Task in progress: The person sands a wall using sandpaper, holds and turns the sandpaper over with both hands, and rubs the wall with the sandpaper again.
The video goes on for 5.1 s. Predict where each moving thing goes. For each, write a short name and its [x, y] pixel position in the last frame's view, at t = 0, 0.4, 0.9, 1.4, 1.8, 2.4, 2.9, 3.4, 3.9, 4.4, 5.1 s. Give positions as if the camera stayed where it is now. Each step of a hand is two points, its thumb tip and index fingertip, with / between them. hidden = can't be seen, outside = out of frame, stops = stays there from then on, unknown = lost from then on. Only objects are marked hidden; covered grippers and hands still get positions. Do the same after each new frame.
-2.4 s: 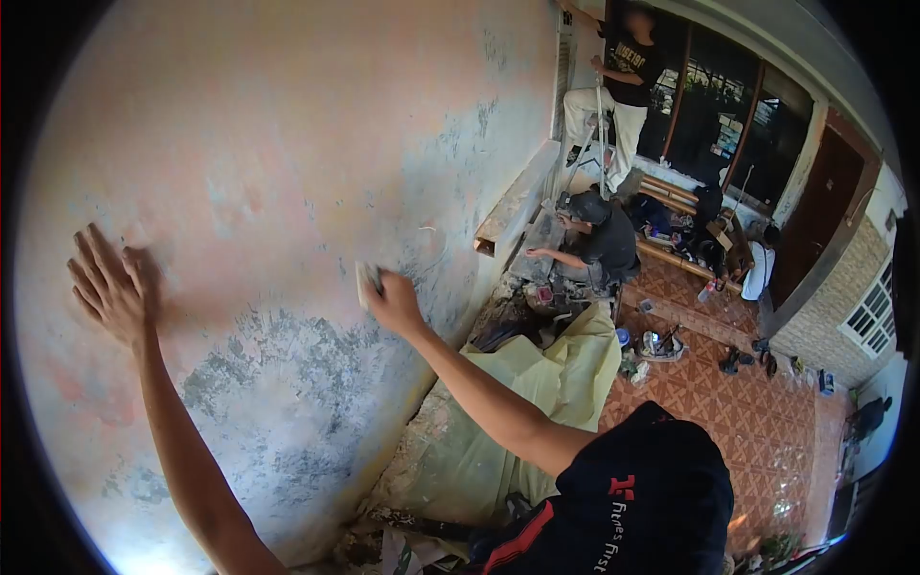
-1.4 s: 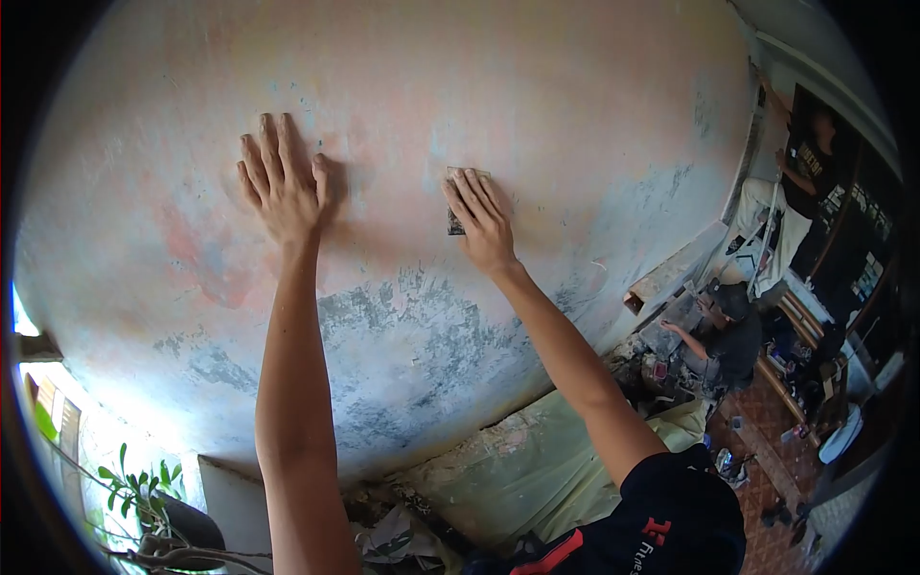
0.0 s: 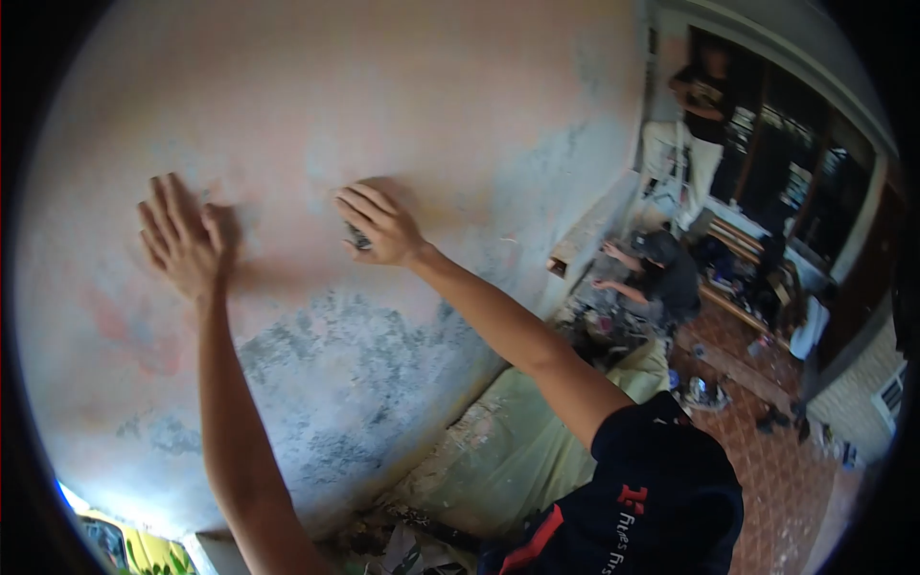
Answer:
worn folded sandpaper: [358, 230] [360, 228] [359, 229] [358, 226] [361, 225] [361, 225] [332, 171] [340, 194] [337, 174] [334, 181] [344, 238]
right hand: [346, 240]/[342, 202] [354, 239]/[338, 202] [358, 231]/[335, 206] [362, 218]/[332, 200] [369, 219]/[332, 200] [370, 217]/[333, 198] [336, 171]/[310, 143] [342, 187]/[320, 160] [339, 172]/[321, 142] [343, 183]/[318, 145] [343, 235]/[324, 202]

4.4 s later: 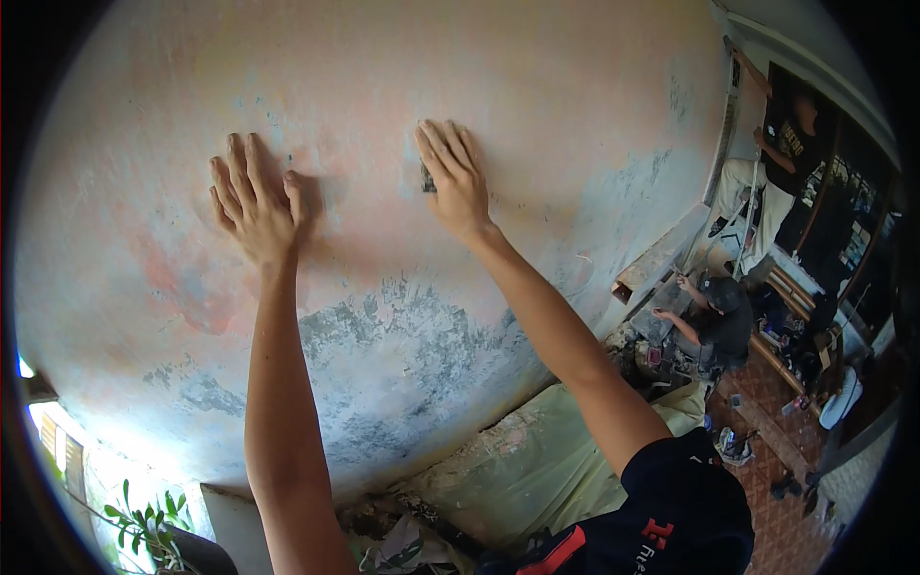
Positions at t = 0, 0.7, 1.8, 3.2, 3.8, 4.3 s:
worn folded sandpaper: [431, 170] [430, 229] [426, 167] [421, 142] [388, 215] [341, 215]
right hand: [439, 172]/[420, 129] [430, 226]/[416, 189] [413, 157]/[415, 126] [409, 132]/[410, 100] [385, 205]/[365, 182] [335, 209]/[319, 180]

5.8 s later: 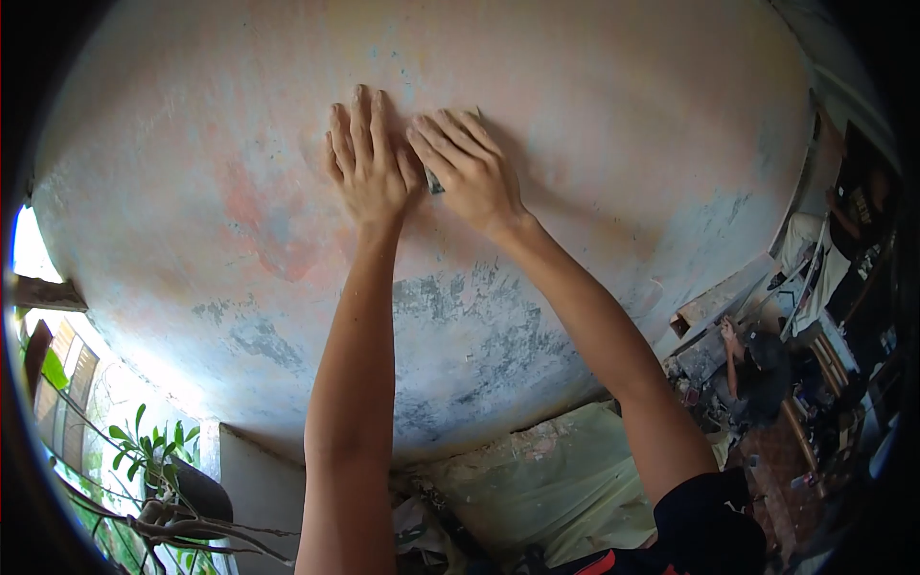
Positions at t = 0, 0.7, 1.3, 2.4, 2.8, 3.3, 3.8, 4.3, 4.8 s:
worn folded sandpaper: [438, 168] [622, 566] [601, 376] [425, 90] [421, 72] [407, 56] [414, 89] [561, 529] [572, 573]
left hand: [399, 139]/[380, 92] [404, 180]/[372, 127] [223, 208]/[194, 177] [217, 213]/[196, 179] [218, 217]/[197, 183] [214, 216]/[193, 181] [213, 217]/[194, 184] [228, 230]/[197, 207] [528, 535]/[522, 547]
right hand: [437, 165]/[420, 135] [618, 558]/[620, 555] [595, 381]/[587, 352] [429, 90]/[407, 54] [428, 75]/[397, 38] [411, 51]/[381, 23] [410, 90]/[392, 56] [556, 526]/[557, 515] [593, 558]/[579, 560]

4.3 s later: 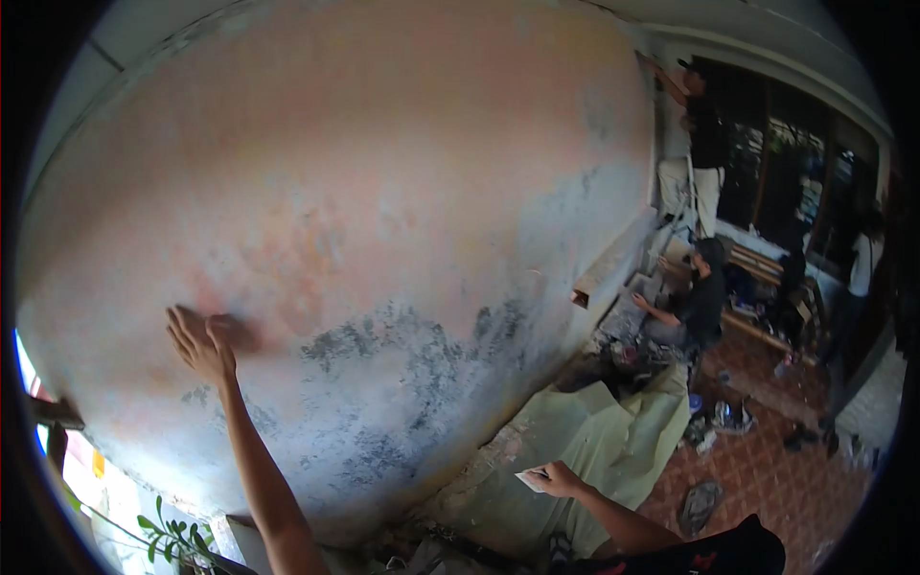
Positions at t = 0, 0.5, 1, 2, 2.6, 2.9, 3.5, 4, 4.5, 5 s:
worn folded sandpaper: [533, 479] [566, 510] [549, 505] [543, 506] [531, 505] [529, 506] [530, 515] [526, 518] stops
left hand: [205, 318]/[178, 307] [508, 492]/[510, 506] [522, 518]/[522, 519] [532, 520]/[532, 521] [508, 519]/[512, 522] [506, 517]/[511, 524] [518, 521]/[517, 514] [521, 522]/[515, 512] [516, 517]/[512, 511] [507, 517]/[513, 520]
right hand: [527, 476]/[525, 470] [574, 489]/[566, 498] [560, 486]/[548, 494] [552, 511]/[541, 510] [538, 517]/[529, 518] [537, 517]/[533, 525] [540, 520]/[529, 519] [536, 528]/[525, 523] [535, 527]/[524, 524] [538, 536]/[528, 534]

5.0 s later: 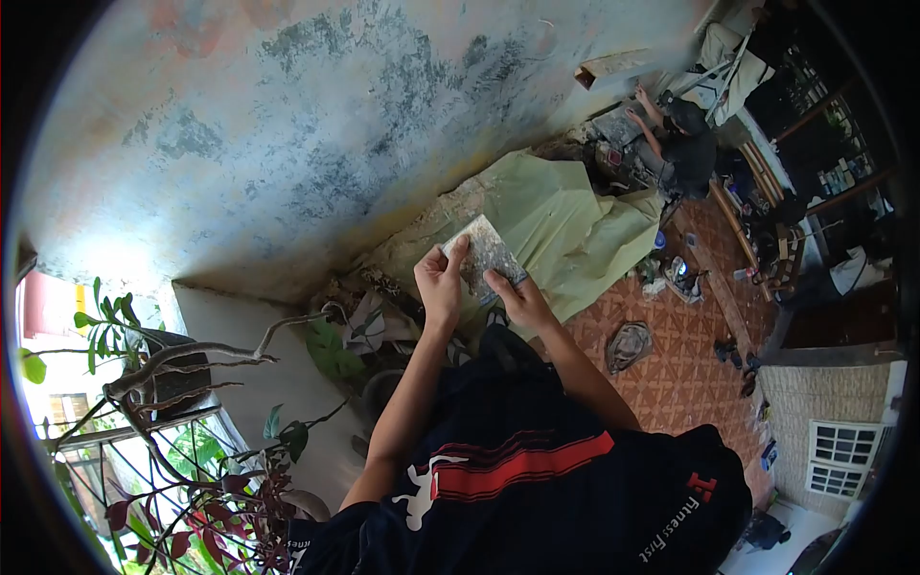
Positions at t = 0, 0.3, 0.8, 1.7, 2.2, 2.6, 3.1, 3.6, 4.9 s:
worn folded sandpaper: [483, 256] [486, 254] [494, 247] [502, 250] [495, 255] [507, 257] [498, 260] [525, 259] [528, 260]
left hand: [461, 239]/[467, 248] [460, 238]/[470, 246] [455, 223]/[469, 231] [450, 256]/[443, 264] [441, 262]/[445, 270] [443, 257]/[449, 262] [448, 263]/[456, 273] [475, 259]/[486, 260] [477, 257]/[479, 267]
right hand: [491, 276]/[480, 272] [490, 274]/[482, 272] [494, 263]/[487, 269] [506, 251]/[499, 265] [498, 258]/[498, 276] [508, 261]/[500, 266] [502, 265]/[497, 280] [530, 259]/[527, 283] [533, 266]/[529, 280]

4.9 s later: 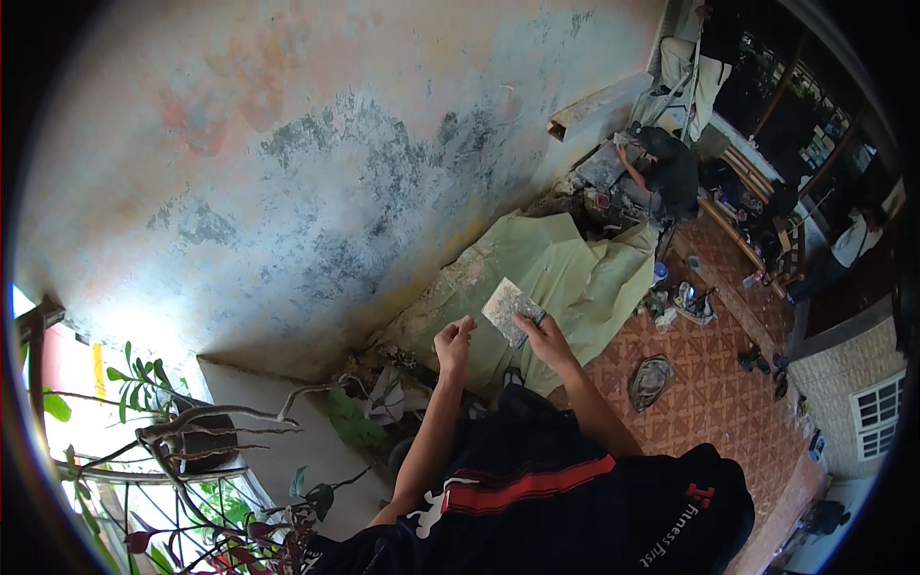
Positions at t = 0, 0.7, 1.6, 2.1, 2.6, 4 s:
worn folded sandpaper: [512, 312] [514, 313] [521, 273] [517, 245] [438, 136] [403, 97]
left hand: [469, 317]/[473, 325] [475, 321]/[472, 328] [411, 243]/[415, 248] [274, 78]/[234, 70] [270, 85]/[236, 76] [271, 85]/[240, 76]
right hand: [517, 316]/[516, 329] [517, 320]/[512, 326] [523, 277]/[529, 290] [519, 251]/[526, 259] [436, 143]/[434, 129] [401, 111]/[406, 112]

